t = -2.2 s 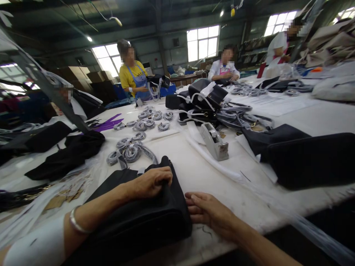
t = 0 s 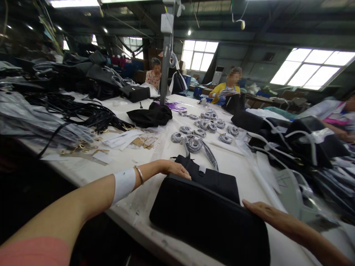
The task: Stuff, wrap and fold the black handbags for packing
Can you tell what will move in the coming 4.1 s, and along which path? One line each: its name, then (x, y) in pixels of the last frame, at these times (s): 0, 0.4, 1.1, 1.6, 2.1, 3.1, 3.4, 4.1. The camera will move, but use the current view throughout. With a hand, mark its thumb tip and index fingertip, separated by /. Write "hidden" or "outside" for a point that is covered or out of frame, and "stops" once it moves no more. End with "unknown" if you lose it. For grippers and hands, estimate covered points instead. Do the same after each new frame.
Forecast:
black handbag: (208, 211) (207, 213) (203, 210) (205, 211) (203, 206) (201, 203) (200, 197) (200, 187)
left hand: (192, 182)/(191, 185) (188, 176)/(189, 177) (170, 184)/(175, 193) (182, 178)/(178, 178) (183, 176)/(178, 177) (187, 179)/(180, 180) (187, 176)/(181, 177) (172, 152)/(172, 152)
right hand: (248, 207)/(241, 209) (247, 219)/(233, 211) (240, 211)/(230, 211) (240, 210)/(235, 210) (236, 198)/(234, 200) (191, 210)/(188, 189) (198, 198)/(194, 186) (201, 199)/(196, 188)

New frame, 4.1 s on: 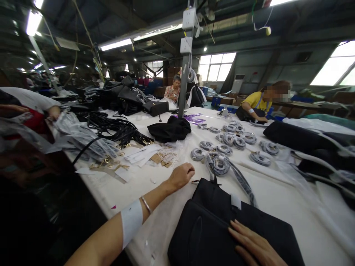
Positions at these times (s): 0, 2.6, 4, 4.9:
black handbag: (233, 229) (234, 232) outside outside
left hand: (192, 172)/(192, 173) (150, 159)/(150, 160) (207, 209)/(208, 203) (204, 209)/(207, 211)
right hand: (236, 249)/(227, 230) (238, 249)/(233, 225) (236, 231)/(243, 246) (259, 211)/(258, 207)

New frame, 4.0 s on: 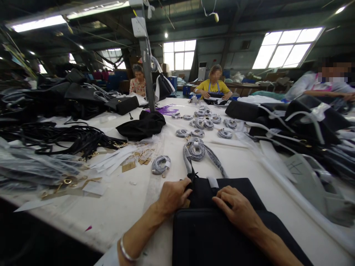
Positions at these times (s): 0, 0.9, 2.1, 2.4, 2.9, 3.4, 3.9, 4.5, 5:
black handbag: (225, 225) (224, 230) (231, 221) (222, 213) (226, 215) (226, 215) (226, 215) (226, 215) (225, 219)
brown hang tag with clear pouch: (186, 202) hidden hidden (201, 188) (206, 172) (210, 177) (214, 182) (231, 171) (264, 199)
left hand: (190, 191)/(190, 185) (187, 191)/(190, 192) (217, 201)/(224, 190) (210, 171)/(209, 173) (213, 151)/(214, 159) (221, 150)/(222, 158) (234, 173)/(232, 171) (228, 156)/(223, 164) (217, 170)/(221, 174)
right hand: (214, 198)/(220, 208) (228, 176)/(227, 173) (242, 174)/(239, 177) (239, 168)/(237, 163) (225, 180)/(216, 169) (221, 177)/(223, 179) (235, 170)/(234, 174) (242, 170)/(240, 174) (281, 163)/(284, 170)

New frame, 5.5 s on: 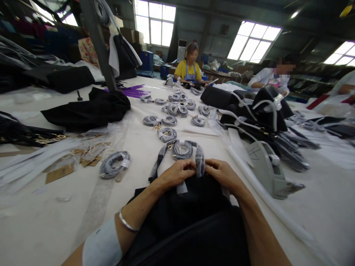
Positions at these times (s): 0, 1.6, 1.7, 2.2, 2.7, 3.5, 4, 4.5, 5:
black handbag: (186, 225) (200, 224) (200, 222) (197, 242) (197, 251) (195, 247) (195, 244) stops
brown hang tag with clear pouch: (226, 194) (242, 186) (240, 182) (234, 189) (229, 196) (214, 185) (205, 179) (198, 167) (205, 172)
left hand: (197, 174)/(198, 172) (204, 191)/(217, 176) (208, 187)/(221, 180) (210, 187)/(212, 187) (206, 185)/(205, 187) (204, 178)/(203, 183) (207, 184)/(205, 173) (192, 162)/(192, 165) (198, 167)/(197, 169)
right hand: (202, 165)/(198, 164) (224, 209)/(220, 202) (217, 201)/(211, 188) (215, 198)/(209, 200) (229, 201)/(227, 197) (207, 187)/(203, 187) (209, 180)/(204, 176) (207, 180)/(206, 175) (216, 184)/(211, 172)

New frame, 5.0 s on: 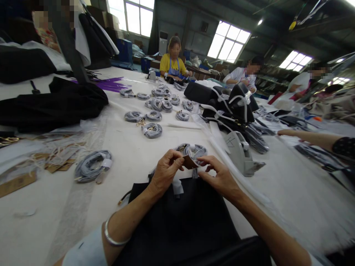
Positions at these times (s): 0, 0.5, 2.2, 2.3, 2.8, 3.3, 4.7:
black handbag: (186, 225) (189, 221) (187, 250) (187, 249) (190, 206) (195, 215) (191, 202)
brown hang tag with clear pouch: (190, 162) (217, 165) (201, 152) stops
left hand: (183, 158)/(182, 160) (189, 167)/(193, 162) (144, 193)/(139, 188) (145, 189)/(139, 186) (109, 204)/(112, 210) (139, 175)/(143, 185) (146, 167)/(143, 172)
right hand: (199, 171)/(195, 161) (212, 168)/(209, 165) (260, 247)/(244, 231) (254, 239)/(242, 228) (240, 204)/(236, 197) (236, 195)/(232, 194) (205, 166)/(208, 175)

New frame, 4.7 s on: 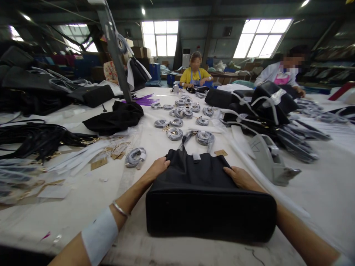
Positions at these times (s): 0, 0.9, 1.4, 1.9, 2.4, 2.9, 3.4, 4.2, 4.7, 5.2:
black handbag: (206, 196) (202, 194) (206, 199) (205, 200) (203, 198) (203, 197) (205, 200) (200, 198) stops
left hand: (169, 161)/(167, 164) (172, 164)/(167, 154) (175, 169)/(177, 166) (168, 184)/(167, 181) (172, 172)/(165, 174) (188, 194)/(191, 178) (195, 201)/(190, 177) (179, 200)/(179, 177) (218, 192)/(215, 172) (211, 184)/(211, 172)
right hand: (223, 167)/(227, 176) (228, 174)/(227, 161) (254, 203)/(231, 195) (241, 187)/(234, 193) (242, 187)/(244, 185) (236, 184)/(240, 183) (193, 214)/(187, 188) (209, 198)/(205, 178) (211, 197)/(208, 177) (254, 177)/(249, 173)

